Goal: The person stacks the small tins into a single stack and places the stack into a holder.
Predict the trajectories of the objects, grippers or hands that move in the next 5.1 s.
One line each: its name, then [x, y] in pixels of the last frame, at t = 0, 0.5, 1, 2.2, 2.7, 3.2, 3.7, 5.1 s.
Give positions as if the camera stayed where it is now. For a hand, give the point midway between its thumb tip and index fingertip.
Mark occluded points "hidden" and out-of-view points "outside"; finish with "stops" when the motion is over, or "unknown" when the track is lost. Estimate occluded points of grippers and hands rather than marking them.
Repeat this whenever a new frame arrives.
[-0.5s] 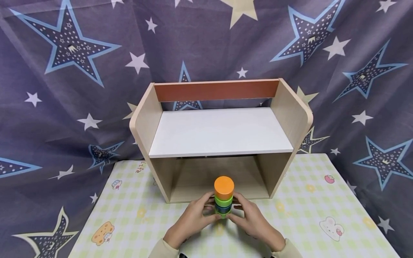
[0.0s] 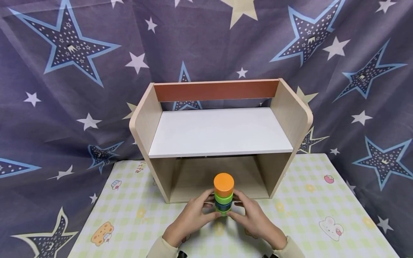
stack of orange, green and blue tins: [223, 194] [224, 191] [225, 187] [223, 177] [224, 174] [224, 171] [226, 164] [227, 141]
left hand: [215, 200] [215, 197] [216, 194] [214, 187] [214, 185] [215, 183] [216, 177] [215, 157]
right hand: [221, 200] [221, 198] [222, 194] [223, 187] [224, 185] [224, 182] [225, 176] [226, 156]

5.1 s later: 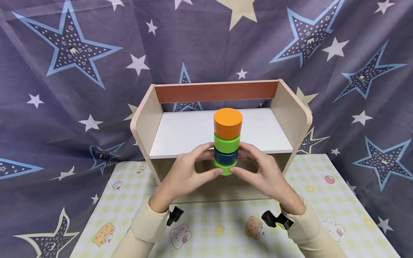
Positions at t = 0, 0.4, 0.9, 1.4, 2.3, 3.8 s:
stack of orange, green and blue tins: [227, 141] [226, 134] [225, 128] [223, 125] [223, 121] [220, 111]
left hand: [215, 158] [214, 151] [213, 145] [212, 142] [211, 137] [207, 133]
right hand: [226, 157] [225, 150] [223, 145] [222, 141] [223, 137] [223, 137]

